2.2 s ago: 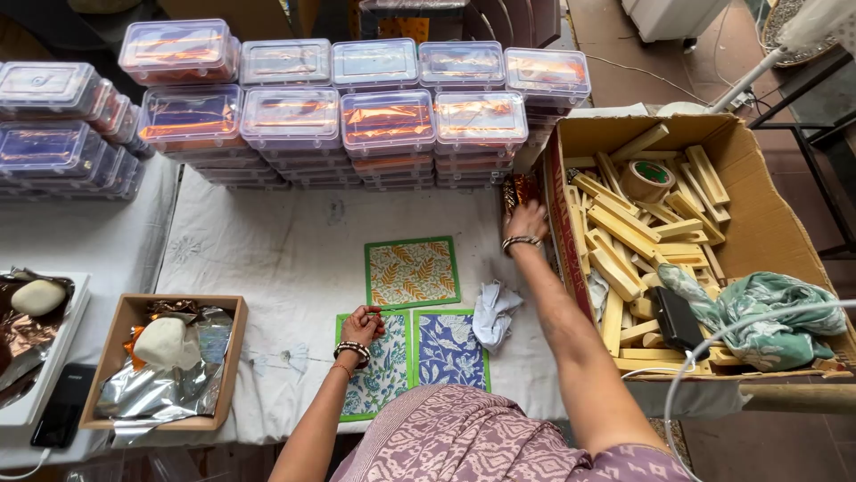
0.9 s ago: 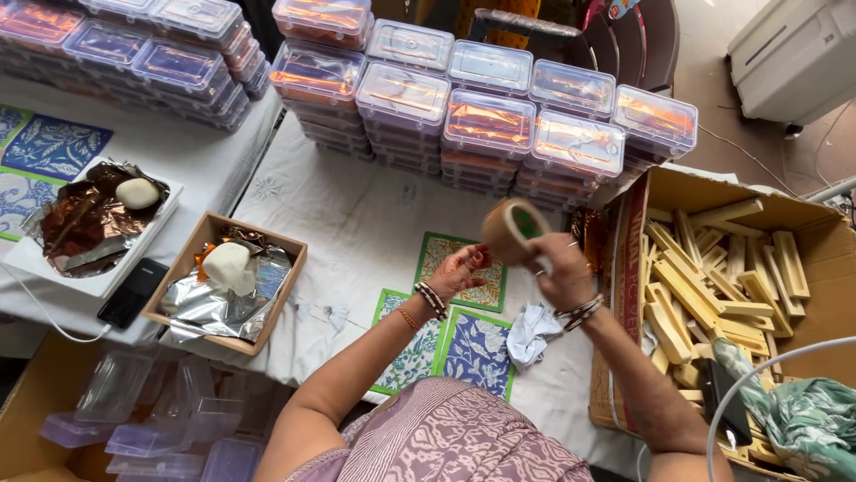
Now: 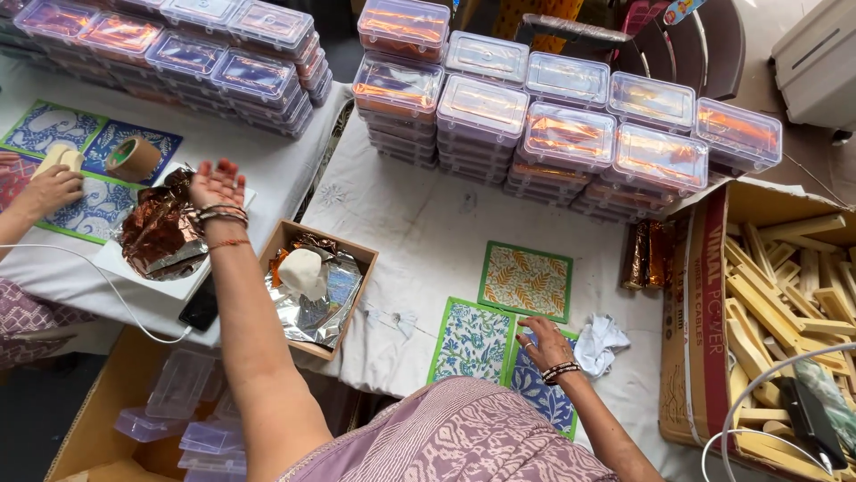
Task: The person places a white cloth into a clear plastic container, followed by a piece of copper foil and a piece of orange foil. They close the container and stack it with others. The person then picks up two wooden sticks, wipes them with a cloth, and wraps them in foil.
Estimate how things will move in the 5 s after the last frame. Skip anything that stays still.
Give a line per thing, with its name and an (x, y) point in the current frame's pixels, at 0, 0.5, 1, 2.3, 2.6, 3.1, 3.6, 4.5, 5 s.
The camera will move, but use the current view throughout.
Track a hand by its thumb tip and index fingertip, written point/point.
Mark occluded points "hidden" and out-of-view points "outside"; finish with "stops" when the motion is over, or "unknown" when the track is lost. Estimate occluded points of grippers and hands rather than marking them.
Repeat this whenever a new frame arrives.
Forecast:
left hand: (202, 162)/(210, 161) (305, 200)/(309, 199) (474, 326)/(471, 300) (293, 322)/(285, 317) (309, 325)/(291, 316) (324, 287)/(314, 285) (217, 372)/(204, 394) (232, 334)/(225, 340) (317, 398)/(291, 392)
right hand: (518, 337)/(520, 322) (523, 342)/(523, 329) (567, 321)/(579, 304) (567, 330)/(578, 313) (567, 327)/(577, 310) (566, 322)/(578, 305) (567, 324)/(581, 308) (556, 328)/(577, 310) (556, 328)/(578, 309)

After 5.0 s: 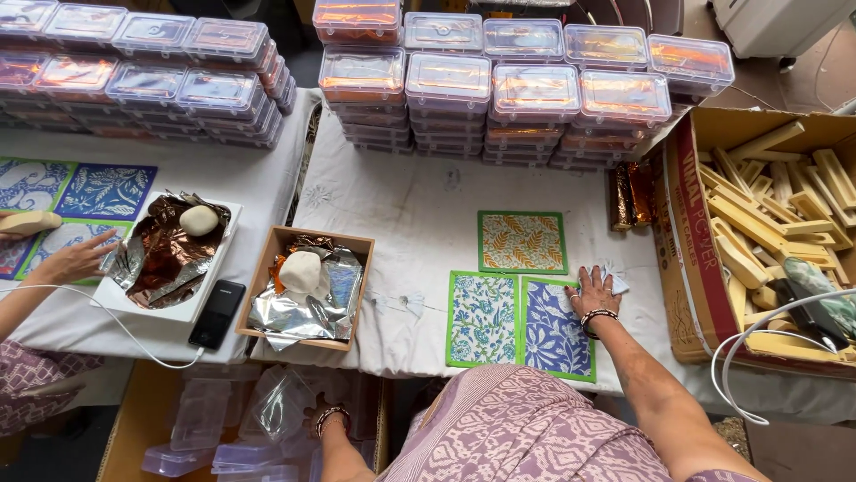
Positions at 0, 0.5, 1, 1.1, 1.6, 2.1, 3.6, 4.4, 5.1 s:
white cloth: (603, 284) (603, 284) (603, 284) (603, 284) (603, 284) (603, 284) (595, 279) (528, 271) (508, 222)
clear plastic container with hinged lid: (281, 402) (266, 402) (265, 394) (264, 393) (264, 385) (243, 388) (492, 252) (499, 267) (529, 229)
left hand: (342, 402)/(315, 401) (300, 411)/(276, 404) (317, 413)/(296, 404) (314, 416)/(298, 402) (307, 412)/(296, 412) (197, 396)/(191, 419) (455, 263)/(467, 242) (487, 280)/(470, 258) (497, 243)/(494, 231)
right hand: (565, 287)/(582, 266) (564, 288)/(579, 268) (556, 296)/(574, 269) (554, 295)/(573, 269) (555, 298)/(573, 271) (554, 294)/(573, 268) (588, 286)/(587, 270) (524, 265)/(535, 248) (505, 249)/(502, 226)

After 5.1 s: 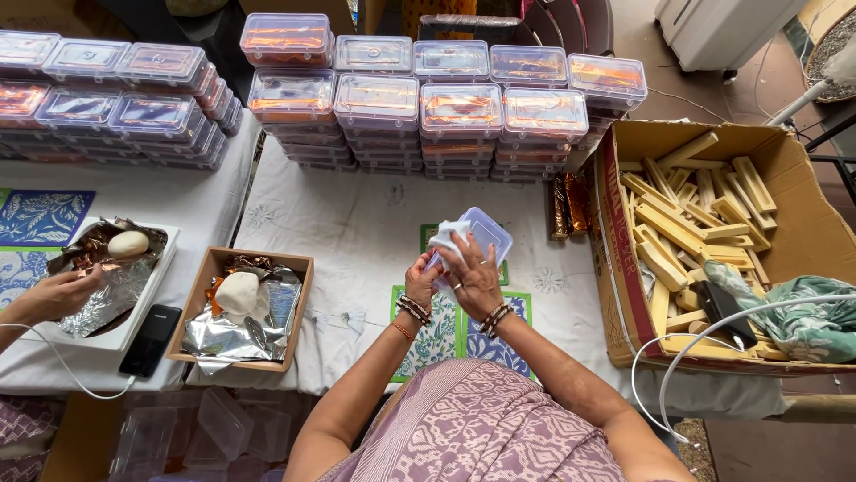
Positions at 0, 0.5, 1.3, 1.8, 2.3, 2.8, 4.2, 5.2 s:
white cloth: (451, 241) (445, 256) (510, 241) (481, 274) (501, 258) (463, 231) (518, 257) (680, 242)
clear plastic container with hinged lid: (473, 246) (467, 246) (471, 265) (444, 264) (467, 284) (475, 243) (471, 247) (221, 218)
left hand: (442, 262)/(440, 250) (428, 256)/(429, 243) (439, 269)/(437, 252) (432, 258)/(428, 250) (438, 277)/(434, 247) (451, 253)/(440, 235) (438, 264)/(420, 245) (232, 228)/(217, 233)
right hand: (444, 269)/(439, 247) (441, 291)/(437, 271) (523, 234)/(518, 224) (493, 264)/(475, 256) (496, 273)/(493, 262) (447, 279)/(447, 246) (520, 242)/(518, 228) (696, 236)/(709, 228)

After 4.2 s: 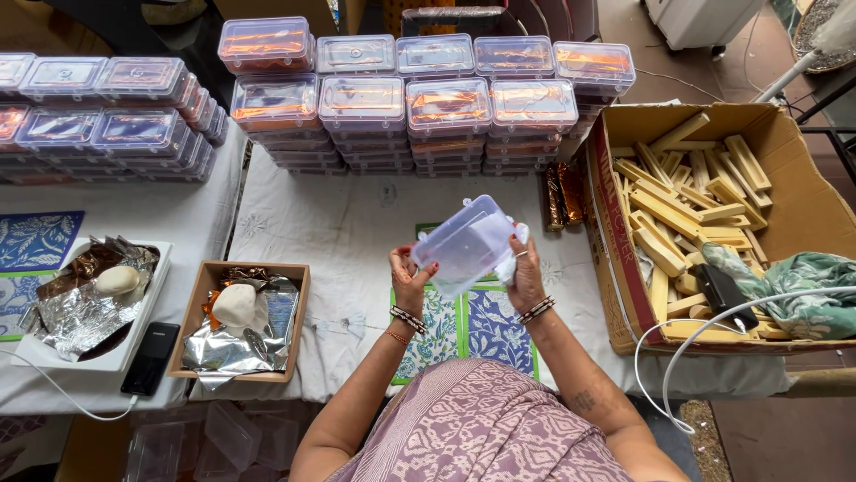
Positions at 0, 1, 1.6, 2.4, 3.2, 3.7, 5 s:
white cloth: (512, 254) (677, 231) (497, 253) (486, 200) (496, 292) (493, 282) (495, 295)
clear plastic container with hinged lid: (464, 246) (218, 225) (472, 257) (455, 250) (417, 244) (443, 272) (438, 284)
left hand: (432, 264)/(413, 246) (220, 240)/(206, 245) (412, 251)/(401, 243) (448, 256)/(433, 242) (389, 249)/(377, 244) (414, 263)/(411, 252) (413, 273)/(405, 263)
right hand: (513, 240)/(510, 225) (689, 227)/(701, 217) (499, 255)/(495, 241) (469, 239)/(470, 209) (484, 298)/(485, 280) (467, 296)/(468, 276) (488, 313)/(492, 285)

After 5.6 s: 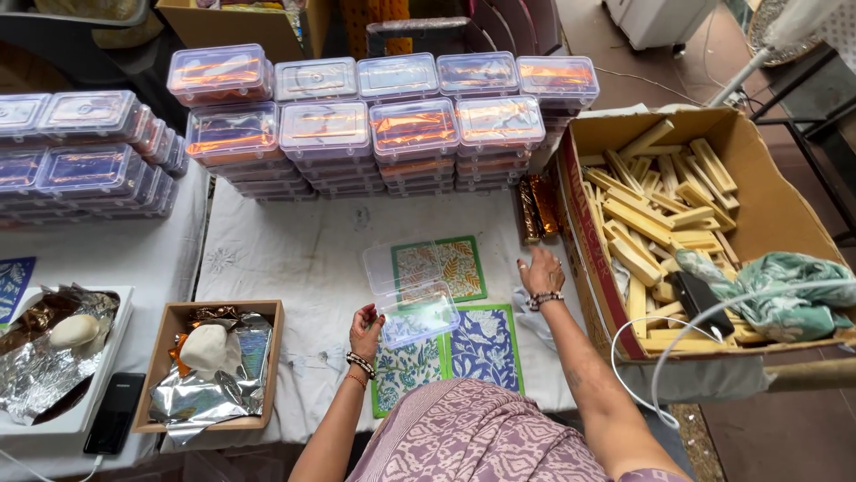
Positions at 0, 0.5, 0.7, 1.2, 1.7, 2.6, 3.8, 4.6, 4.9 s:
copper foil packet: (527, 212) (528, 207) (528, 211) (520, 234) (443, 255) (425, 276) (421, 299) (418, 317) (415, 319)
left hand: (383, 314)/(374, 303) (385, 320)/(375, 307) (384, 322)/(375, 308) (378, 316)/(373, 304) (425, 271)/(425, 256) (417, 281)/(421, 268) (402, 298)/(403, 284) (391, 329)/(381, 303) (390, 330)/(389, 312)
right hand: (517, 264)/(528, 249) (521, 239)/(538, 225) (523, 242)/(538, 231) (524, 257)/(530, 249) (477, 288)/(480, 263) (470, 295)/(473, 255) (455, 294)/(447, 281) (442, 305)/(439, 301) (447, 310)/(439, 300)

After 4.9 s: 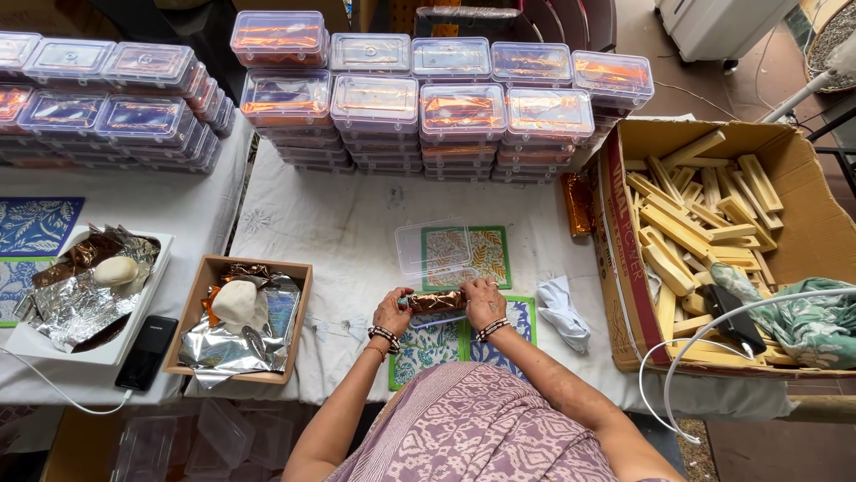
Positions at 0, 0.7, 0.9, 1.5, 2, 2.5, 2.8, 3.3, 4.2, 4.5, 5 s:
orange foil packet: (578, 205) (580, 202) (580, 199) (578, 204) (565, 230) (565, 228) (539, 228) (468, 264) (455, 251) (450, 269) (445, 291)
left hand: (411, 310)/(412, 291) (401, 308)/(397, 298) (405, 310)/(399, 299) (407, 313)/(400, 300) (406, 313)/(399, 300) (404, 311)/(399, 299) (397, 293)/(391, 280) (445, 280)/(454, 223) (441, 261)/(431, 232) (421, 273)/(419, 257) (423, 298)/(419, 281)
right hand: (470, 297)/(462, 286) (559, 232)/(566, 222) (570, 232)/(577, 219) (576, 239)/(581, 223) (571, 256)/(571, 238) (564, 255)/(576, 239) (550, 250)/(544, 245) (515, 278)/(486, 278) (495, 262)/(490, 241) (487, 266)/(482, 252) (479, 283)/(474, 274)

